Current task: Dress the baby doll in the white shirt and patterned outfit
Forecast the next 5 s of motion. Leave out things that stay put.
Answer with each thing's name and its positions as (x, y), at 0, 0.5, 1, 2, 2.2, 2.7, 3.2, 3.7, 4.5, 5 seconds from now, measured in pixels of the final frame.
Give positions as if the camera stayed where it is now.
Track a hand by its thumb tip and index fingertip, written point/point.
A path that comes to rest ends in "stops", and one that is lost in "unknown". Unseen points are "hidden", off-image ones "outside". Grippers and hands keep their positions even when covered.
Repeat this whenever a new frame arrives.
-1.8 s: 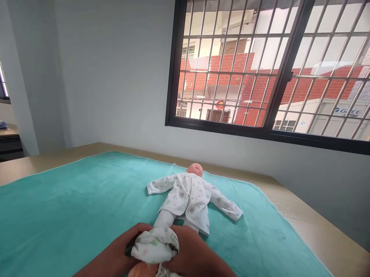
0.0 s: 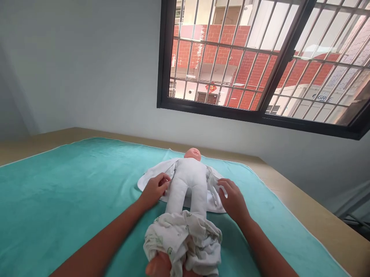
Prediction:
patterned white baby pants: (183, 241) (183, 241) (183, 241) (187, 237) (187, 236) (186, 234) (187, 235) (187, 229) (188, 227) (187, 209)
left hand: (169, 182)/(170, 181) (189, 217)/(186, 216) (181, 217)/(182, 211) (181, 206)/(176, 208) (181, 212)/(177, 208) (178, 199)/(171, 202) (174, 196)/(168, 199) (176, 196)/(176, 195) (175, 190)/(171, 189) (179, 168)/(178, 170)
right hand: (222, 190)/(216, 186) (220, 185)/(218, 186) (192, 220)/(194, 225) (199, 201)/(205, 205) (198, 202)/(202, 208) (201, 199)/(209, 205) (207, 218)/(218, 218) (207, 199)/(213, 204) (209, 194)/(209, 194) (206, 175)/(208, 180)

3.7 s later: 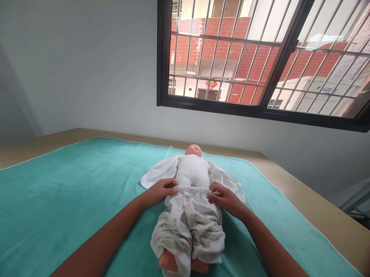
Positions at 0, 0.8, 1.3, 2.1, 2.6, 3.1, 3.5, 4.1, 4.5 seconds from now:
patterned white baby pants: (188, 223) (189, 221) (188, 204) (189, 194) (189, 197) (190, 195) (191, 193) (192, 196) (189, 198)
baby doll: (192, 177) (192, 177) (192, 177) (192, 177) (192, 177) (192, 171) stops
left hand: (177, 191)/(178, 191) (176, 186)/(173, 185) (180, 165)/(179, 167) (181, 158)/(179, 163) (181, 169)/(176, 173) unknown
right hand: (209, 195)/(214, 199) (211, 189)/(211, 189) (208, 171)/(209, 176) (207, 163)/(204, 165) (207, 170)/(208, 177) unknown

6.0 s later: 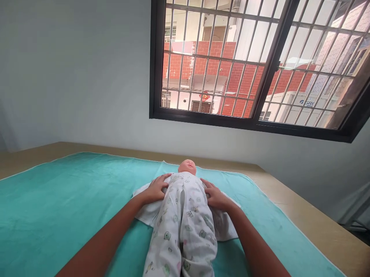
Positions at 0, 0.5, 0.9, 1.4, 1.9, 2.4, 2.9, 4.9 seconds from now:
patterned white baby pants: (182, 222) (182, 222) (182, 224) (186, 219) (186, 222) (183, 228) (182, 246) (184, 251)
right hand: (202, 199)/(199, 194) (201, 194)/(196, 192) (205, 192)/(200, 189) (198, 192)/(196, 181) (199, 192)/(196, 187) (207, 191)/(202, 185) outside unknown

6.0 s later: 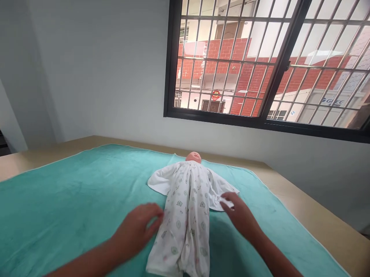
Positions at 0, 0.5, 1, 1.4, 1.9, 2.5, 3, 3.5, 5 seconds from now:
white long-sleeved baby shirt: (193, 183) (193, 182) (187, 178) (189, 177) (192, 177) (191, 178) (192, 180) stops
left hand: (161, 216)/(162, 219) (157, 176)/(154, 178) (158, 175)/(159, 177) (162, 176)/(165, 172) (191, 187)/(198, 185) (183, 184)/(177, 195) (154, 173)/(150, 174) (147, 170)/(146, 167) (159, 178)/(159, 182)
right hand: (224, 202)/(222, 200) (233, 196)/(235, 200) (195, 182)/(192, 174) (193, 195)/(185, 188) (199, 190)/(198, 194) (194, 196)/(196, 202) (204, 198)/(211, 200) (204, 198)/(209, 206) (229, 190)/(227, 183)

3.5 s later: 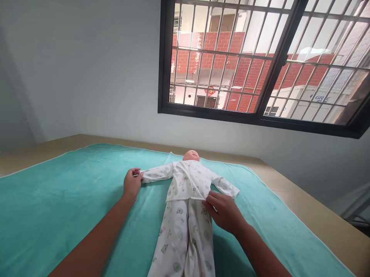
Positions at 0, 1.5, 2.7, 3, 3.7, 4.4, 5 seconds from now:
left hand: (142, 172)/(141, 169) (155, 180)/(156, 184) (191, 155)/(191, 153) (185, 159)/(186, 157) (191, 161)/(190, 163) (192, 157)/(194, 158) (194, 156)/(195, 158)
right hand: (206, 202)/(212, 211) (230, 190)/(227, 183) (194, 158)/(194, 164) (196, 162)/(195, 164) (195, 162)/(195, 163) (197, 157)/(197, 160) (196, 157)/(195, 157)

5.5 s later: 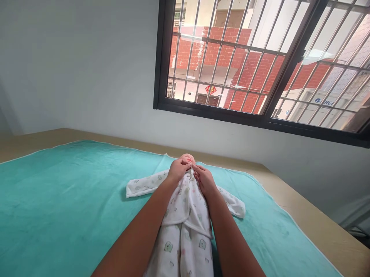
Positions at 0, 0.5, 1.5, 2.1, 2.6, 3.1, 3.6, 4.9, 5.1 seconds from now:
left hand: (192, 164)/(191, 167) (191, 166)/(191, 164) (188, 169)/(192, 166) (183, 176)/(188, 176) (186, 173)/(186, 174) (189, 175)/(189, 177) (189, 174)/(188, 176) stops
right hand: (194, 165)/(193, 166) (193, 167)/(193, 167) (192, 167)/(193, 168) (187, 179)/(197, 183) (189, 176)/(191, 180) (192, 173)/(194, 176) (191, 172)/(191, 177) (190, 177)/(190, 176) (190, 175)/(190, 175)

